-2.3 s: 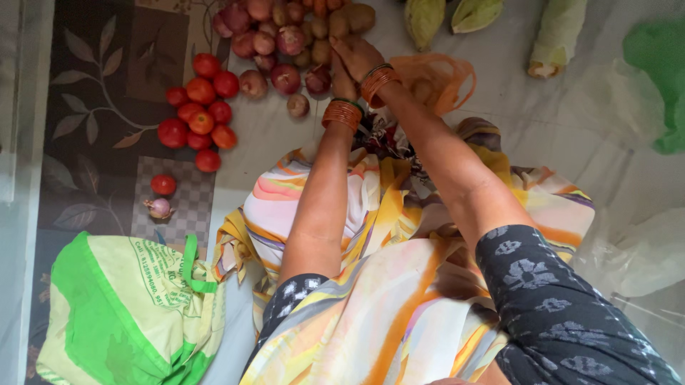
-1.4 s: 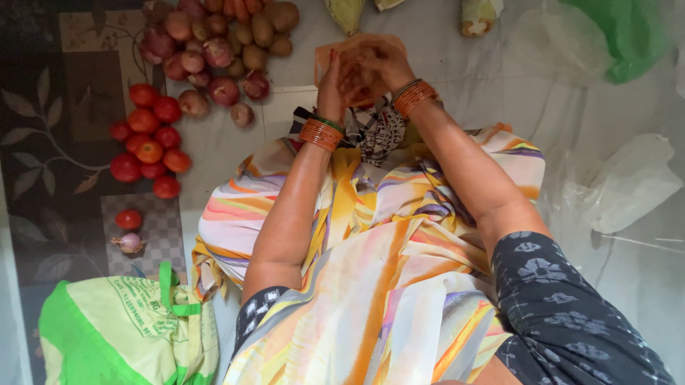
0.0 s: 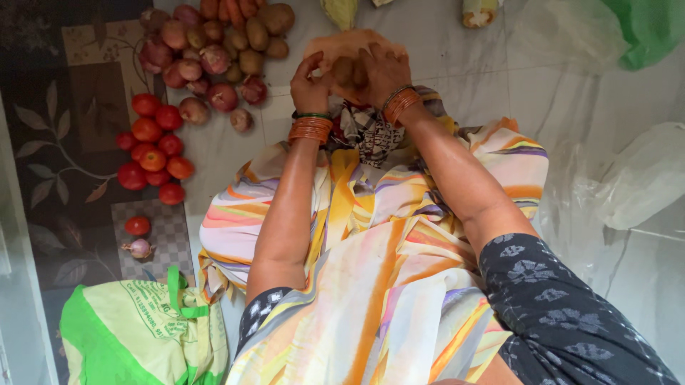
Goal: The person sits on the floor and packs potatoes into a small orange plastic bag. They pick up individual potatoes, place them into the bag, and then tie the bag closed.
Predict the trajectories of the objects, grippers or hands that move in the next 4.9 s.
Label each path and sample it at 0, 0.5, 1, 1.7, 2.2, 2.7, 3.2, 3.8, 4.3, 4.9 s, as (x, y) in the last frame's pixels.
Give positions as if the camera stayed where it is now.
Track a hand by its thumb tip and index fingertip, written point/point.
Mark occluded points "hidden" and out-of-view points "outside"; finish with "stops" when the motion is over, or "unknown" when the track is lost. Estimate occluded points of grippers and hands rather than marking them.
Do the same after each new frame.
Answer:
oval brown potato: (257, 33) (257, 33) (257, 33) (257, 33) (256, 31) (257, 30) (304, 37) (374, 43) (373, 62) (376, 72)
left hand: (329, 72)/(322, 55) (334, 74)/(330, 53) (336, 66)/(329, 46) (266, 53)/(266, 44) (234, 56)/(251, 46) (232, 55)/(249, 43) (274, 40)/(283, 30) (352, 61)/(358, 44) (346, 63)/(355, 60) (347, 65)/(355, 61)
right hand: (359, 95)/(364, 50) (373, 77)/(369, 67) (357, 77)/(354, 71) (275, 41)/(260, 29) (255, 32)/(241, 11) (250, 40)/(236, 13) (308, 45)/(297, 15) (375, 52)/(379, 31) (382, 66)/(381, 50) (389, 71)/(380, 47)

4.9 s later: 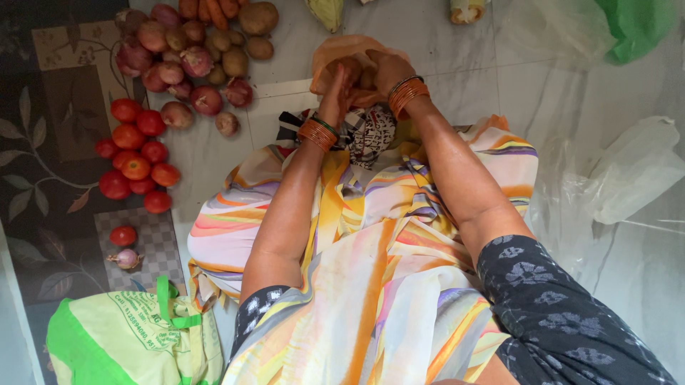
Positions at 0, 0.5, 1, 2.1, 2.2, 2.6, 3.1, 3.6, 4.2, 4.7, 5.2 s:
small orange plastic bag: (355, 66) (354, 66) (341, 74) (355, 70) (355, 70) (355, 70) (355, 70) (355, 70) (356, 58) (358, 56) (353, 65)
round brown potato: (260, 48) (260, 48) (260, 48) (247, 50) (248, 50) (251, 55) (257, 59) (356, 44) (363, 67) hidden hidden
left hand: (336, 69)/(345, 64) (335, 68)/(344, 61) (334, 57)/(352, 41) (235, 59)/(247, 57) (232, 60)/(248, 58) (231, 63)/(248, 55) (225, 54)/(252, 39) (325, 52)/(335, 34) (341, 66)/(353, 60) (338, 65)/(348, 62) (354, 59)/(348, 40)
right hand: (378, 73)/(369, 49) (358, 96)/(376, 80) (357, 72)/(353, 63) (233, 42)/(240, 38) (236, 43)/(239, 43) (244, 56)/(243, 47) (266, 47)/(242, 37) (365, 40)/(358, 24) (361, 52)/(354, 44) (364, 44)/(357, 40) (360, 55)/(353, 43)

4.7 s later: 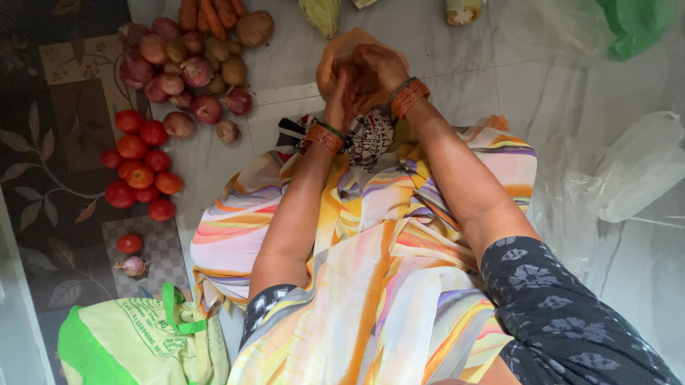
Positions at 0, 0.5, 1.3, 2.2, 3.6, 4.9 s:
small orange plastic bag: (360, 62) (355, 72) (315, 93) (315, 93) (359, 61) (350, 68)
few small potatoes: (217, 49) (217, 49) (217, 49) (230, 56) (349, 78) (348, 69)
left hand: (340, 72)/(350, 68) (356, 66)/(349, 47) (206, 51)/(207, 33) (189, 65)/(198, 49) (325, 69)/(342, 60) (321, 58)/(340, 49)
right hand: (365, 50)/(358, 47) (362, 63)/(355, 50) (209, 52)/(194, 39) (191, 38)/(205, 39) (359, 54)/(349, 51) (355, 47)/(330, 50)

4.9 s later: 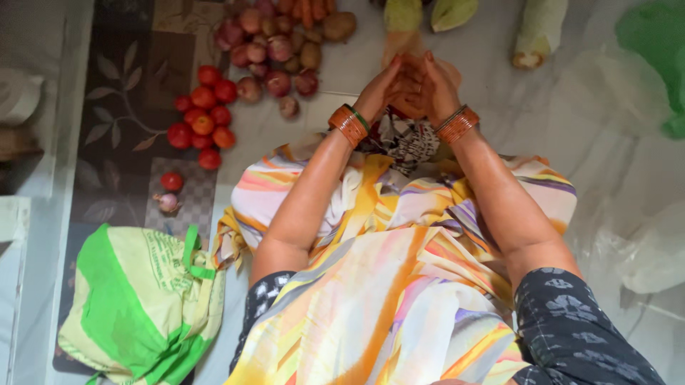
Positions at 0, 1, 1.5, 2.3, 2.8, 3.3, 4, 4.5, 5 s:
small orange plastic bag: (417, 77) (408, 71) stops
large brown potato: (338, 27) (338, 27) (338, 27) (329, 17) stops
pair of small potatoes: (312, 36) (312, 36) (304, 32) (320, 56) (327, 66) (343, 53) (399, 71) stops
left hand: (395, 62)/(410, 61) (327, 59)/(319, 51) (334, 72)/(328, 61) (334, 72)/(319, 59) (330, 78)/(315, 64) (336, 59)/(333, 40) (388, 74)/(392, 64) (386, 71)/(387, 66) (383, 72)/(385, 68)
right hand: (430, 57)/(405, 57) (306, 31)/(306, 33) (309, 38)/(287, 25) (315, 47)/(307, 40) (320, 68)/(322, 59) (347, 61)/(340, 41) (414, 70)/(406, 63) (430, 50)/(418, 49) (432, 50)/(418, 56)

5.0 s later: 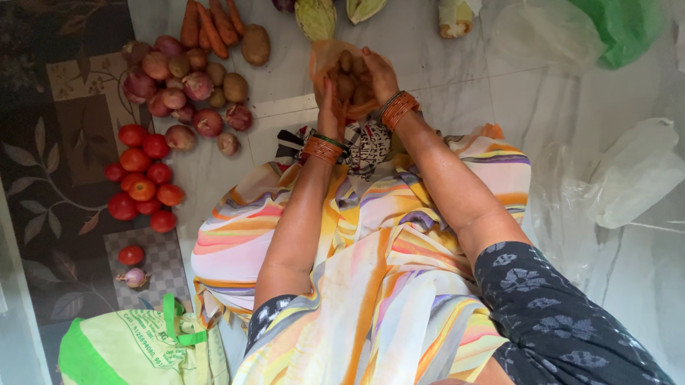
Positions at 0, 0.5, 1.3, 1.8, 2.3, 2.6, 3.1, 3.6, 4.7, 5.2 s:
medium brown potato: (236, 88) (236, 88) (236, 88) (236, 88) (241, 85) (245, 83) (251, 79) (262, 81) (358, 71) (365, 79)
left hand: (326, 82)/(329, 75) (323, 80)/(327, 69) (325, 94)/(323, 90) (265, 74)/(266, 72) (227, 72)/(237, 71) (227, 73)/(240, 71) (225, 73)/(231, 79) (246, 75)/(251, 74) (360, 104)/(347, 79) (361, 126)/(364, 111)
right hand: (367, 49)/(357, 56) (364, 51)/(359, 62) (331, 87)/(322, 98) (271, 75)/(269, 79) (241, 55)/(256, 62) (243, 54)/(250, 63) (251, 62)/(257, 66) (253, 79)/(257, 66) (370, 60)/(360, 59) (362, 71)/(371, 67)

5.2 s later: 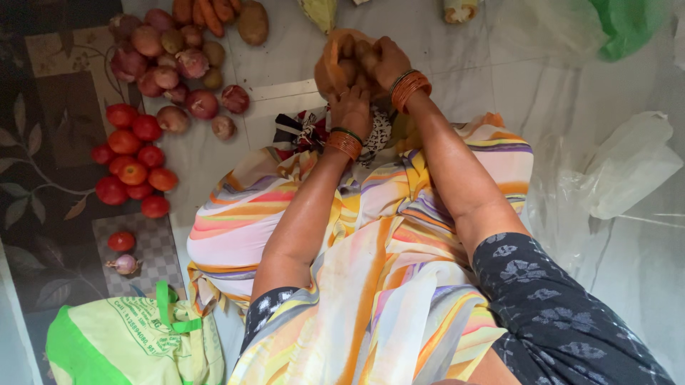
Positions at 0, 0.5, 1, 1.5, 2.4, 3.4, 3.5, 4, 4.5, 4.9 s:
small orange plastic bag: (349, 64) (358, 62) (353, 64) (360, 63) (370, 60) (350, 67) stops
small brown potato: (212, 78) (212, 78) (212, 78) (212, 78) (212, 78) (213, 83) (217, 83) (216, 81) (218, 85) (258, 82)
left hand: (363, 111)/(367, 95) (367, 112)/(369, 95) (367, 111)/(372, 100) (369, 104)/(374, 92) (345, 95)/(340, 74) (228, 69)/(225, 68) (229, 69)/(233, 71) (229, 79)/(232, 81) (220, 70)/(218, 74) (254, 61)/(258, 65)
right hand: (367, 53)/(376, 50) (374, 62)/(373, 54) (380, 56)/(387, 39) (401, 29)/(403, 31) (344, 65)/(340, 58) (217, 45)/(227, 61) (220, 43)/(230, 61) (225, 46)/(232, 64) (238, 47)/(240, 62) (257, 65)/(257, 66)

